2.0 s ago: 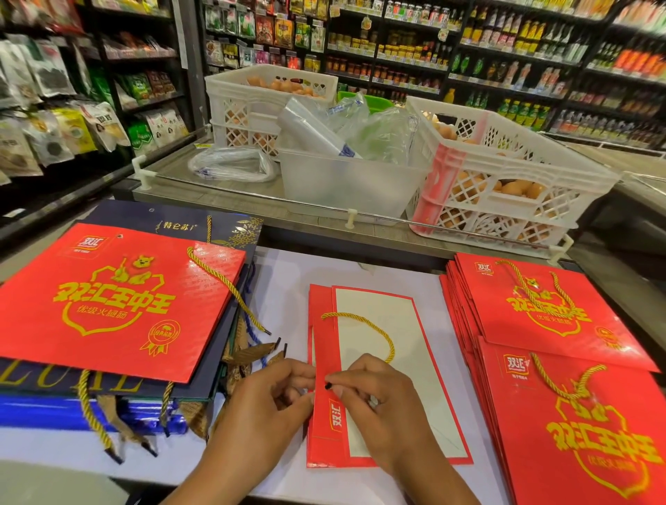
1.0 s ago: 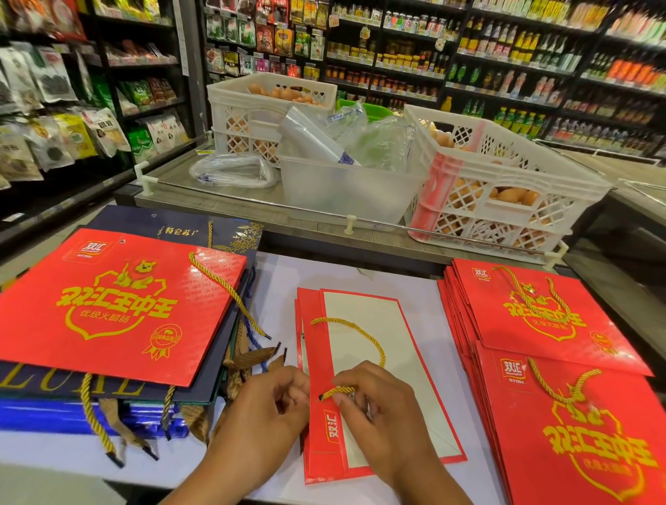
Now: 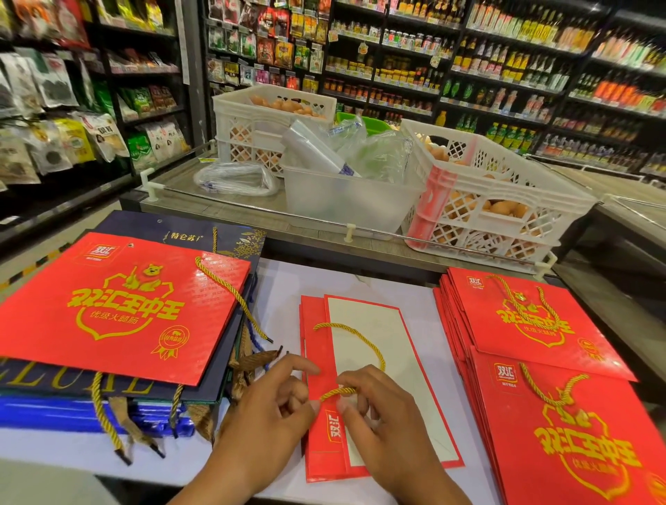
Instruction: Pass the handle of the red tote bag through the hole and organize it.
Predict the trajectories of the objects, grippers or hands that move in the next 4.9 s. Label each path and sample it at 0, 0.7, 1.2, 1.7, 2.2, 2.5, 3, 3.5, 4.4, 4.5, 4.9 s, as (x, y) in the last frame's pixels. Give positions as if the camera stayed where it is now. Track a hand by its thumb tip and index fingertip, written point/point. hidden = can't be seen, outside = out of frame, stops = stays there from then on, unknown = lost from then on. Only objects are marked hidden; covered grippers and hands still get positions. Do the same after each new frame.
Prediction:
red paper tote bag with gold rope handles: (375, 377) (375, 366) (407, 399) (425, 435) (519, 434) (560, 363) (534, 316) (522, 325) (531, 317) stops
red paper tote bag with gold rope handles: (123, 304) (123, 304) (123, 304) (123, 304) (123, 304) (123, 304) (123, 304) (123, 304) (123, 304) (123, 304) (141, 307)
left hand: (317, 403)/(319, 371) (342, 358)/(362, 339) (327, 376)/(313, 329) (339, 393)/(341, 376) (424, 407)/(413, 419) (480, 337)/(460, 352) (507, 312)/(499, 285) (514, 330)/(495, 295) (429, 285)/(420, 264) (372, 266)/(367, 253) (81, 269)/(67, 246)
right hand: (336, 402)/(333, 382) (426, 450)/(411, 406) (492, 448)/(490, 432) (518, 472)/(518, 458) (626, 493)/outside (665, 390)/outside (572, 328)/(581, 312) (531, 335)/(537, 308) (472, 310)/(477, 275) (419, 298)/(422, 264) (224, 318)/(245, 317)

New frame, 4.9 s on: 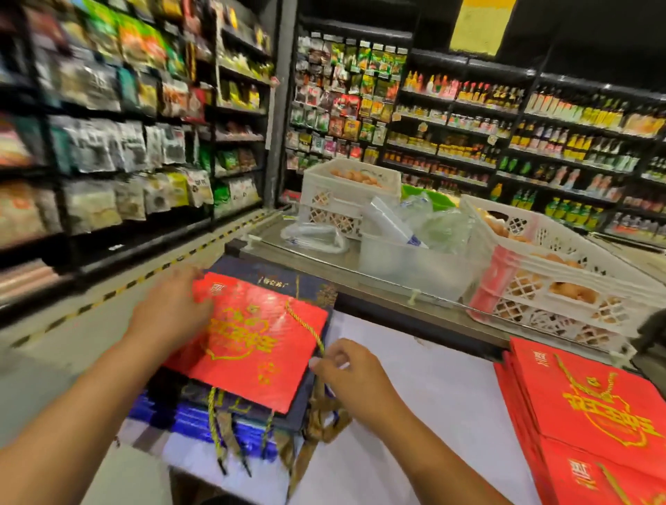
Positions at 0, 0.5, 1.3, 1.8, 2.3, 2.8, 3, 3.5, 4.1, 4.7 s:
red paper tote bag with gold rope handles: (241, 338) (264, 333) (417, 406) (445, 421) (458, 424) (451, 428) (452, 425) (448, 415) (442, 409) (444, 411)
left hand: (209, 301)/(200, 282) (216, 306)/(213, 281) (343, 357)/(343, 346) (375, 375)/(368, 390) (397, 438)/(393, 445) (389, 443)/(388, 434) (386, 431)/(386, 427) (385, 427)/(385, 416) (377, 422)/(393, 420) (385, 422)/(393, 420)
right hand: (311, 359)/(326, 361) (323, 367)/(339, 368) (481, 400)/(466, 377) (478, 390)/(483, 395) (458, 423)/(446, 419) (435, 433)/(432, 418) (437, 427)/(431, 422) (425, 418)/(423, 414) (421, 417)/(414, 419) (407, 430)/(405, 424)

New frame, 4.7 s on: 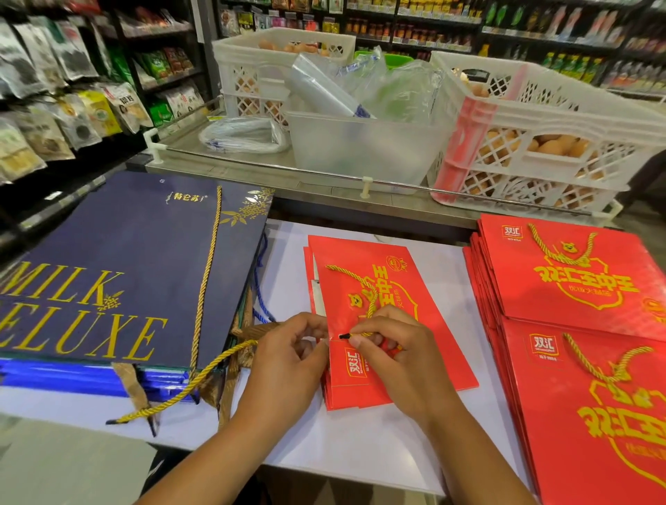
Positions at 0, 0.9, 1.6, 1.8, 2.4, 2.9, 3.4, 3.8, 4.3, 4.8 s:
red paper tote bag with gold rope handles: (387, 314) (383, 312) (384, 314) (384, 318) (385, 319) (404, 299) (441, 318) (406, 351) (392, 347) (391, 350)
left hand: (328, 335)/(335, 331) (332, 338)/(332, 341) (325, 333)/(328, 338) (338, 338)/(330, 319) (303, 332)/(312, 329) (288, 307)/(308, 309) (303, 317)/(319, 327) (324, 328)/(337, 340) (334, 337)/(338, 337) (322, 327)/(328, 331)
right hand: (353, 339)/(348, 334) (349, 340)/(342, 333) (362, 328)/(357, 328) (360, 330)/(356, 324) (472, 383)/(447, 319) (489, 311)/(471, 292) (527, 265)/(510, 275) (439, 289)/(460, 246) (340, 349)/(325, 321) (410, 318)/(401, 313)

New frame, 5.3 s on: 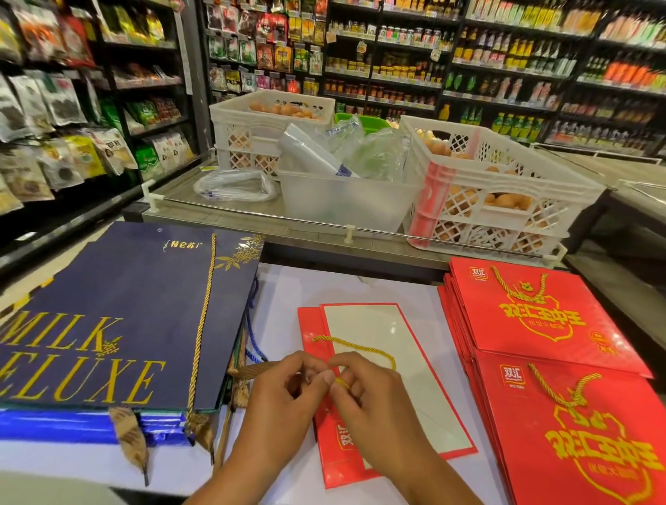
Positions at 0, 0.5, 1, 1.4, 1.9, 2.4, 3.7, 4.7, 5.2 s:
red paper tote bag with gold rope handles: (380, 383) (380, 376) (379, 359) (380, 360) (378, 361) (379, 361) (368, 365) (473, 395) (531, 453)
left hand: (325, 370)/(332, 374) (305, 376)/(316, 364) (328, 372)/(321, 363) (321, 377)/(321, 376) (323, 378)/(322, 373) (326, 387)/(328, 380) (316, 376)/(328, 375) (346, 335)/(330, 288) (383, 399)/(385, 393)
right hand: (333, 376)/(322, 359) (367, 362)/(358, 358) (348, 365)/(335, 359) (347, 373)/(338, 371) (344, 379)/(336, 375) (338, 381)/(335, 378) (352, 425)/(352, 372) (516, 435)/(523, 404) (605, 464)/(604, 457)

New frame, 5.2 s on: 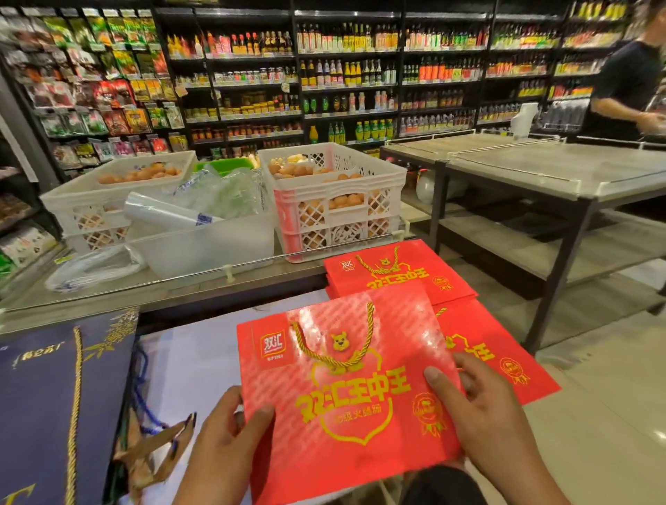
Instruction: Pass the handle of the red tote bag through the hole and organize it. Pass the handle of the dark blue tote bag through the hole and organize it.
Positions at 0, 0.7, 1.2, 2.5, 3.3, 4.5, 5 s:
red paper tote bag with gold rope handles: (352, 392) (441, 356) (450, 359) (402, 347) stops
dark blue Milk Deluxe tote bag: (47, 411) (47, 411) (47, 411) (47, 411) (62, 472) (103, 460) (124, 476)
left hand: (270, 407)/(270, 401) (408, 367)/(398, 355) (454, 370)/(421, 328) outside outside (9, 498)/outside outside
right hand: (426, 374)/(424, 369) (467, 353)/(473, 320) (449, 354)/(447, 312) (171, 443)/(163, 403) (240, 384)/(233, 391) (211, 462)/(196, 456) (168, 494)/(171, 498)

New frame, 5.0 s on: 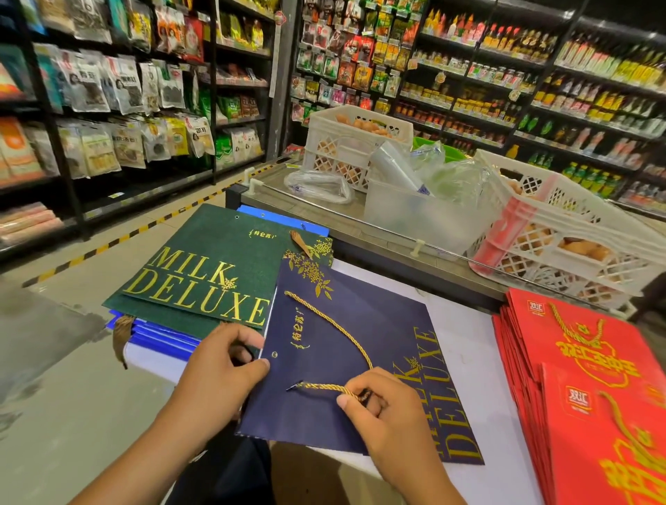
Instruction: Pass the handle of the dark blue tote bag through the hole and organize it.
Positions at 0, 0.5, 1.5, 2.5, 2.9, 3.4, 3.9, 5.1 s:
dark blue Milk Deluxe tote bag: (359, 364) (359, 362) (367, 371) (373, 372) (372, 374) (373, 375) (372, 374) (413, 369)
left hand: (264, 361)/(263, 348) (268, 372)/(278, 362) (279, 385)/(275, 385) (292, 377)/(296, 374) (276, 391)/(283, 391) (280, 393)/(290, 390) (284, 383)/(284, 387) (318, 316)/(349, 297)
right hand: (341, 393)/(344, 398) (341, 371)/(325, 374) (322, 372)/(317, 371) (307, 372)/(299, 367) (318, 375)/(310, 371) (313, 377)/(308, 373) (324, 372)/(320, 370) (481, 434)/(448, 391)

